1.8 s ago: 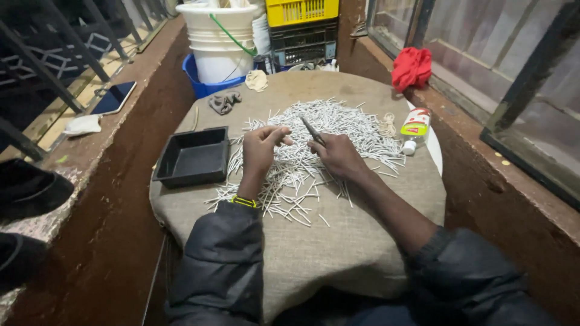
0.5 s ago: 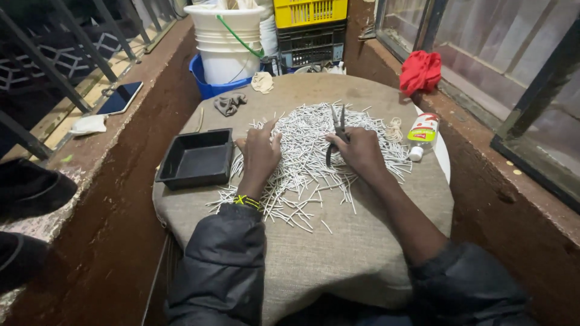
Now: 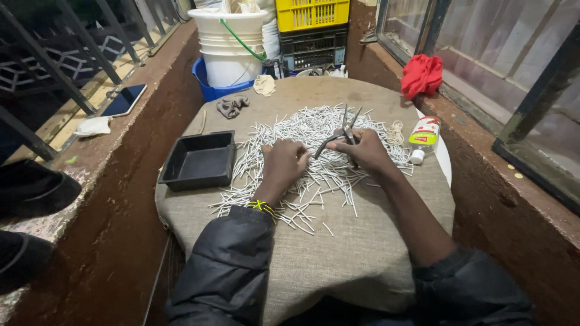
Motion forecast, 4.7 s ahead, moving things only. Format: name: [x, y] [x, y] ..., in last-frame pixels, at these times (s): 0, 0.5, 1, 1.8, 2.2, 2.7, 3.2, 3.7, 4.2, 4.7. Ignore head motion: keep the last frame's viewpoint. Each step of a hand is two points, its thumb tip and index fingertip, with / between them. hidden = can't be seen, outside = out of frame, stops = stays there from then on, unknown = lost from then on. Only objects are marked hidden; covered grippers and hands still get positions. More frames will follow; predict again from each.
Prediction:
dark long-nose pliers: [346, 132] [325, 139] [318, 144] [311, 139] [312, 143] [310, 138] [314, 136] [323, 127] [315, 133] [322, 129]
short white wire pieces: hidden [295, 133] [308, 146] [302, 142] [302, 145] [303, 141] [302, 139] hidden hidden hidden
left hand: [309, 154]/[306, 153] [299, 130]/[298, 132] [310, 141]/[307, 142] [298, 137]/[303, 139] [301, 141]/[305, 144] [301, 138]/[304, 140] [298, 137]/[305, 142] [298, 139]/[305, 142] [289, 135]/[300, 142] [294, 134]/[302, 139]
right hand: [332, 148]/[336, 137] [321, 151]/[322, 159] [310, 161]/[321, 166] [301, 157]/[307, 158] [309, 152]/[319, 162] [315, 153]/[315, 146] [314, 147]/[312, 150] [331, 142]/[325, 144] [314, 134]/[312, 160] [318, 138]/[330, 147]

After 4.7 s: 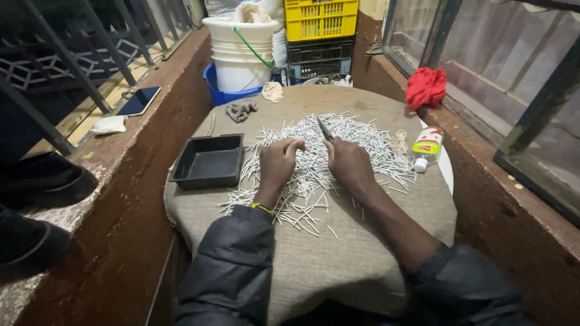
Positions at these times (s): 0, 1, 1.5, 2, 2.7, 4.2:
dark long-nose pliers: [327, 135] [336, 130] [345, 131] [344, 132] [341, 132] [346, 124]
left hand: [301, 138]/[308, 144] [289, 141]/[292, 144] [321, 126]/[322, 134] [251, 135]/[259, 126] [281, 149]/[278, 149] [294, 163]/[296, 158]
right hand: [324, 143]/[335, 153] [328, 137]/[332, 152] [339, 132]/[344, 149] [344, 138]/[339, 131] [343, 143]/[329, 128] [344, 130]/[334, 117]

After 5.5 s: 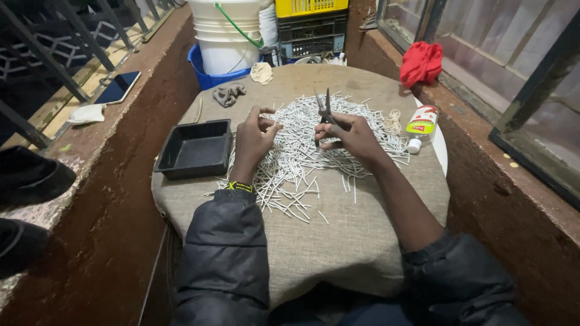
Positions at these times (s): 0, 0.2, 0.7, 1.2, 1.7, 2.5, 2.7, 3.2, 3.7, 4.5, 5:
dark long-nose pliers: [325, 116] [322, 119] [318, 126] [319, 125] [330, 130] [320, 129] [320, 127] [323, 129] [331, 117] [324, 123] [329, 120]
short white wire pieces: [272, 120] [274, 123] [275, 111] [298, 117] [309, 130] [294, 114] [294, 116] [299, 121] [307, 127] [305, 123] [314, 125]
left hand: [281, 127]/[275, 113] [281, 127]/[282, 119] [280, 112]/[277, 106] [302, 119]/[299, 113] [309, 128]/[311, 128] [295, 115]/[299, 115] [295, 115]/[299, 114] [300, 119]/[305, 123] [305, 127]/[311, 130] [304, 119]/[309, 120] [310, 123]/[316, 125]
right hand: [323, 126]/[319, 114] [320, 129]/[316, 116] [317, 137]/[313, 128] [317, 136]/[312, 127] [306, 141]/[310, 151] [308, 145]/[316, 136] [314, 138]/[320, 146] [322, 142]/[322, 148] [324, 126]/[322, 140] [325, 136]/[322, 143] [318, 125]/[328, 144]

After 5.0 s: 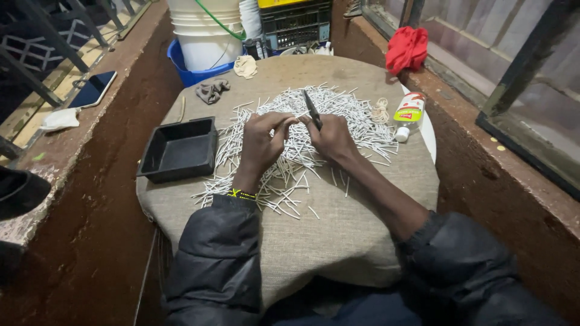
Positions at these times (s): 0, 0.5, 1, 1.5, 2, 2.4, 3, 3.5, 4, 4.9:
dark long-nose pliers: [314, 112] [310, 113] [305, 109] [307, 115] [322, 105] [319, 101] [324, 101] [313, 105] [317, 106] [336, 106]
left hand: [294, 118]/[299, 119] [286, 113]/[292, 115] [284, 114]/[291, 116] [283, 113]/[289, 114] [283, 113]/[287, 114] [282, 114]/[289, 117] [281, 112]/[291, 117] [284, 115]/[290, 121] [278, 119]/[285, 123] [278, 122]/[283, 127]
right hand: [303, 119]/[314, 137] [302, 127]/[311, 138] [301, 118]/[312, 128] [309, 129]/[305, 111] [317, 111]/[317, 117] [312, 113]/[312, 109] [312, 108]/[314, 131] [297, 111]/[304, 131] [310, 116]/[311, 126] [327, 99]/[312, 110]

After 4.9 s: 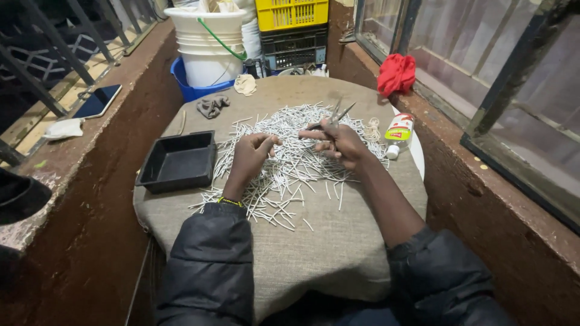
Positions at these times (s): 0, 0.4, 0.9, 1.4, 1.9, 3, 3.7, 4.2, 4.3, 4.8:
dark long-nose pliers: [331, 126] [294, 177] [303, 174] [319, 132] [319, 134] [314, 142] [308, 151] stops
short white wire pieces: hidden hidden hidden hidden [240, 125] hidden [266, 134] hidden hidden hidden
left hand: [276, 139]/[280, 143] [272, 139]/[277, 141] [288, 140]/[291, 121] [257, 158]/[251, 147] [240, 128]/[240, 123] [267, 160]/[267, 157] [269, 139]/[270, 128] [273, 166]/[276, 161] [271, 166]/[274, 163] [278, 189]/[276, 165]
right hand: [322, 119]/[308, 128] [286, 172]/[301, 203] [296, 169]/[305, 198] [310, 131]/[298, 142] [308, 133]/[298, 144] [301, 142]/[293, 152] [296, 156]/[290, 164] stops

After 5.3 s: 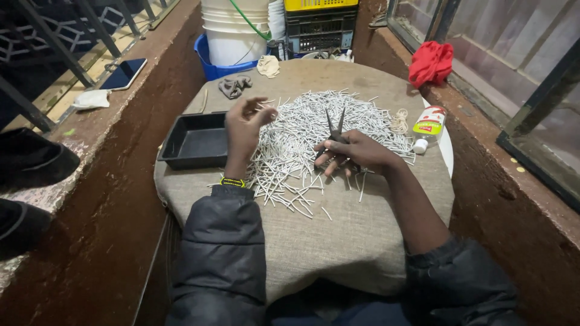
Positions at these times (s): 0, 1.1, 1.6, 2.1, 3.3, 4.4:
dark long-nose pliers: [335, 137] [333, 139] [332, 135] [334, 131] [323, 127] [321, 123]
short white wire pieces: [267, 107] [279, 114] [315, 120] [321, 128] [312, 132] [309, 128]
left hand: [273, 108]/[264, 98] [278, 116]/[283, 116] [312, 119]/[315, 121] [319, 129]/[319, 126] [308, 124]/[313, 136] [304, 122]/[311, 134]
right hand: [321, 144]/[315, 150] [320, 145]/[314, 155] [321, 141]/[324, 160] [321, 139]/[328, 151] [314, 136]/[323, 148] [320, 135]/[325, 134]

